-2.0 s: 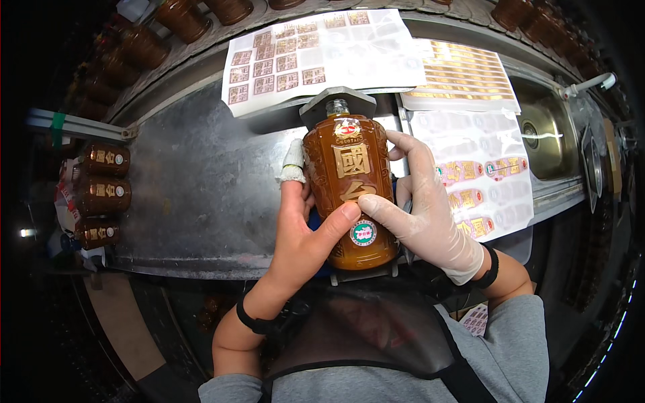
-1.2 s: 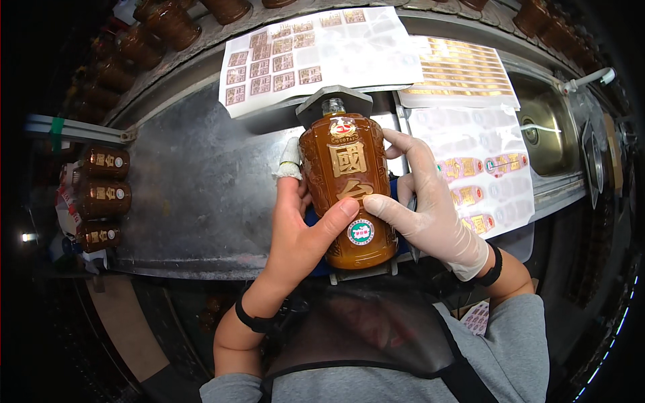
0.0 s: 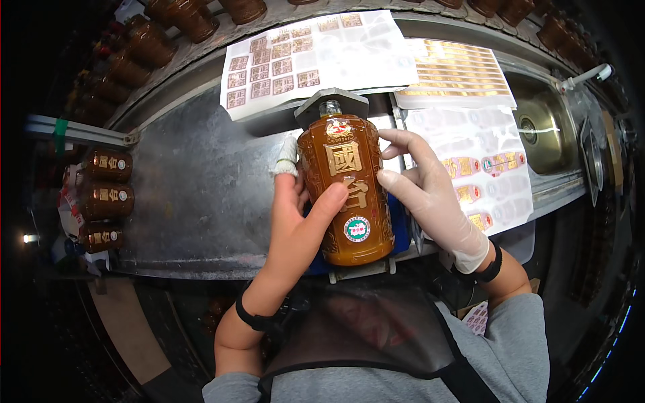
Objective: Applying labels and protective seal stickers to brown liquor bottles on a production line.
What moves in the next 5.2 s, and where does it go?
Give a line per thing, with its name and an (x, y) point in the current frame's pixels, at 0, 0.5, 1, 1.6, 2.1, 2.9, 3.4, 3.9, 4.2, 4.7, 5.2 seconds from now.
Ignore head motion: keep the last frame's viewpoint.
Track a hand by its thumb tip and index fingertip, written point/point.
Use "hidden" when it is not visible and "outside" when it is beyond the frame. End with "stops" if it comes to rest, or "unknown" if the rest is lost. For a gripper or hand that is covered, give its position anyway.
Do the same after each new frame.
dark blue squeegee: hidden hidden (436, 180) (403, 208) (412, 195) (420, 188) (413, 200) (392, 197) (382, 173) (360, 105) (371, 99)
left hand: (342, 187)/(305, 145) (349, 217)/(307, 158) (348, 224)/(303, 161) (351, 230)/(316, 165) (361, 277)/(362, 233) (361, 234)/(361, 201) (330, 216)/(326, 177) (333, 179)/(331, 147) (334, 158)/(319, 158) (310, 137)/(317, 131) (318, 147)/(329, 135)
right hand: (374, 184)/(385, 139) (377, 206)/(385, 147) (442, 137)/(423, 136) (409, 196)/(416, 171) (420, 189)/(410, 159) (417, 195)/(428, 175) (408, 207)/(416, 184) (387, 201)/(387, 175) (378, 168)/(376, 144) (355, 88)/(358, 77) (367, 83)/(369, 74)

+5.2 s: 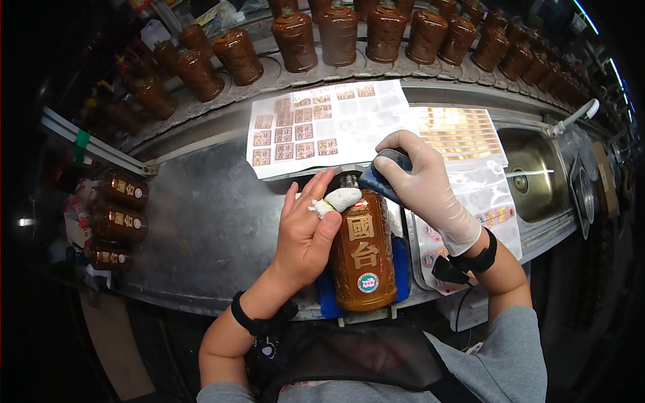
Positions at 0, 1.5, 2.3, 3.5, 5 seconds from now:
dark blue squeegee: (384, 174) (418, 215) (351, 232) (385, 258) (412, 303)
left hand: (340, 215)/(347, 203) (342, 205)/(354, 187) (339, 304)/(333, 254) (321, 287)/(330, 257) (369, 275)/(371, 252)
right hand: (381, 161)/(383, 152) (424, 209)/(420, 185) (380, 255)/(361, 248) (399, 272)/(382, 268) (408, 308)/(407, 300)

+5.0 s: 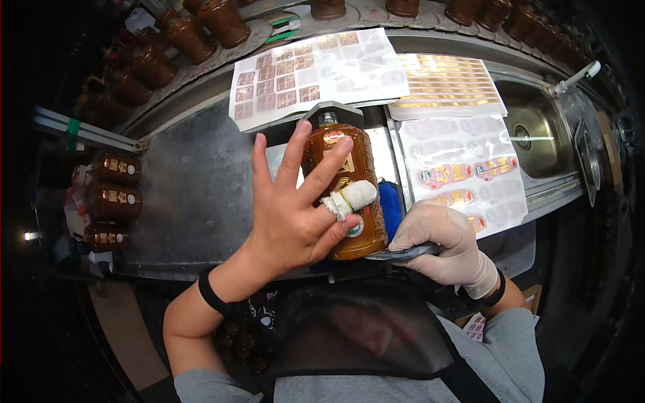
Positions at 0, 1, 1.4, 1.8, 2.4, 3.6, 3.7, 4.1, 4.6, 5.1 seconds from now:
brown liquor bottle with gold characters and round green label: (344, 186) (347, 177) (361, 187) (339, 180) (341, 185) (104, 259) (103, 259) (102, 254) (85, 272) (85, 272)
dark blue squeegee: (405, 252) (393, 233) (393, 166) hidden hidden hidden hidden hidden hidden (336, 268)
left hand: (354, 219)/(356, 195) (340, 158)/(330, 152) (344, 139)/(348, 130) (347, 235)/(356, 205) (325, 100)/(329, 119) (86, 251)/(89, 260) (86, 251)/(89, 259) (83, 247)/(85, 256) (78, 240)/(77, 245) (114, 130)/(109, 124)
right hand: (402, 259)/(399, 248) (390, 245)/(386, 225) (384, 173)/(383, 166) (410, 225)/(402, 208) (351, 249)/(363, 196) (265, 218)/(248, 183) (264, 219)/(249, 185) (258, 220)/(248, 187) (276, 216)/(268, 182) (289, 181)/(285, 169)

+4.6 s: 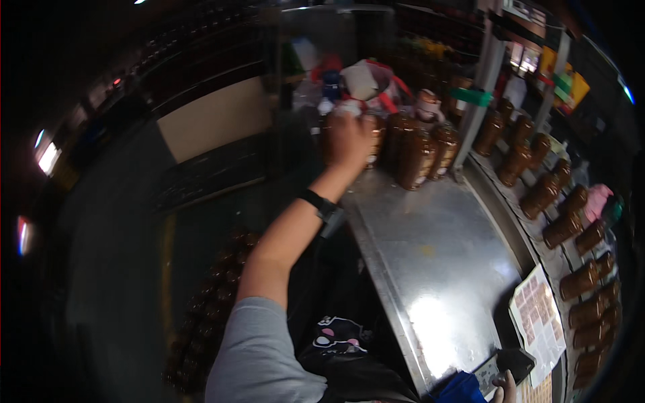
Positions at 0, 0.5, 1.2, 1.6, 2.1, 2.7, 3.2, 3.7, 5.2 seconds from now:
brown embossed liquor bottle: (515, 164) (515, 164) (565, 239) (568, 274) (511, 398) (510, 394) (507, 392) (508, 386) (515, 377)
dark blue squeegee: hidden outside outside outside hidden hidden (532, 383) (524, 377) outside
square gold-character sticker: (549, 331) (549, 331) (549, 331) (549, 331) (549, 331) (549, 331) (549, 331) (531, 340) (511, 384)
left hand: (375, 119)/(362, 114) (517, 209)/(518, 193) (583, 224)/(574, 216) (588, 234)/(583, 233) (524, 368)/(518, 360) (516, 392)/(516, 358) (492, 400)/(503, 356) (493, 397)/(499, 351) (502, 385)/(506, 349)
right hand: (493, 394)/(504, 378) (516, 399)/(516, 390) outside outside/(509, 394) outside outside (547, 360)/(552, 349) (536, 351)/(533, 347) (518, 384)/(518, 387)

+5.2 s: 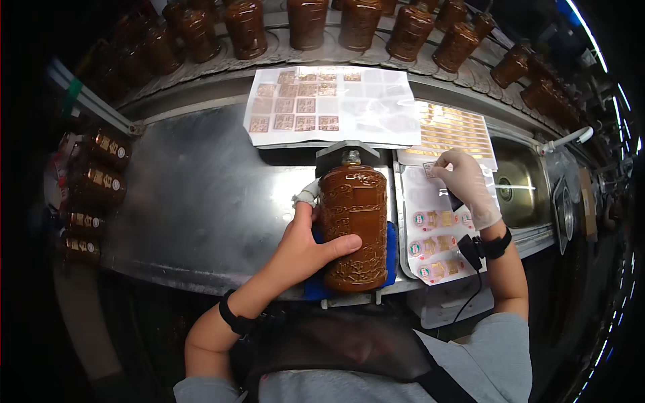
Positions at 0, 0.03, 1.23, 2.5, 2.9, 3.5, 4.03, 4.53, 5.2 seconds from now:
brown embossed liquor bottle: (354, 225) (355, 224) (349, 212) (348, 209) (348, 207) (348, 208) stops
dark blue squeegee: (455, 199) (457, 200) (406, 217) (398, 213) (398, 212) hidden hidden hidden hidden
square gold-character sticker: (430, 170) (431, 170) (359, 211) (357, 209) (357, 207) (354, 208) (353, 213) stops
left hand: (359, 240)/(327, 184) (360, 239)/(327, 182) (351, 208)/(313, 161) unknown
right hand: (434, 170)/(441, 169) (436, 169)/(443, 168) (368, 214)/(384, 195) (367, 212)/(383, 190) (367, 212)/(384, 190) (378, 199)/(382, 188) (367, 210)/(380, 193) stops

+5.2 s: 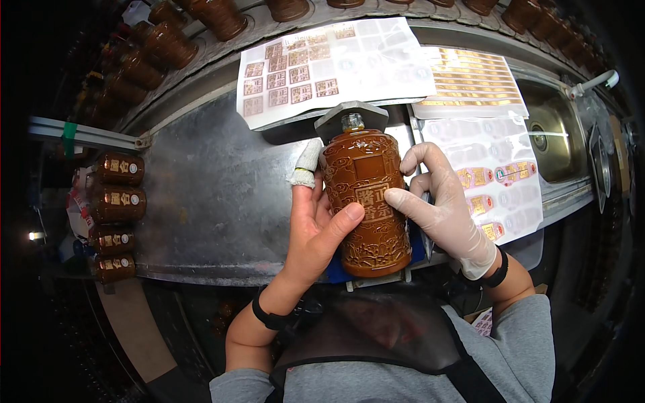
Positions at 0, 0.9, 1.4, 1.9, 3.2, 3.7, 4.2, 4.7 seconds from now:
dark blue squeegee: hidden (431, 177) (423, 212) (434, 200) (416, 229) (416, 231) stops
left hand: (360, 205)/(319, 145) (364, 213)/(321, 147) (364, 213)/(322, 146) (358, 218)/(327, 162) (371, 196)/(330, 141) (364, 194)/(327, 138) (376, 206)/(326, 140) (374, 206)/(328, 140)
right hand: (389, 197)/(405, 170) (442, 163)/(434, 138) (421, 196)/(427, 184) (433, 181)/(437, 166) (384, 195)/(408, 177) stops

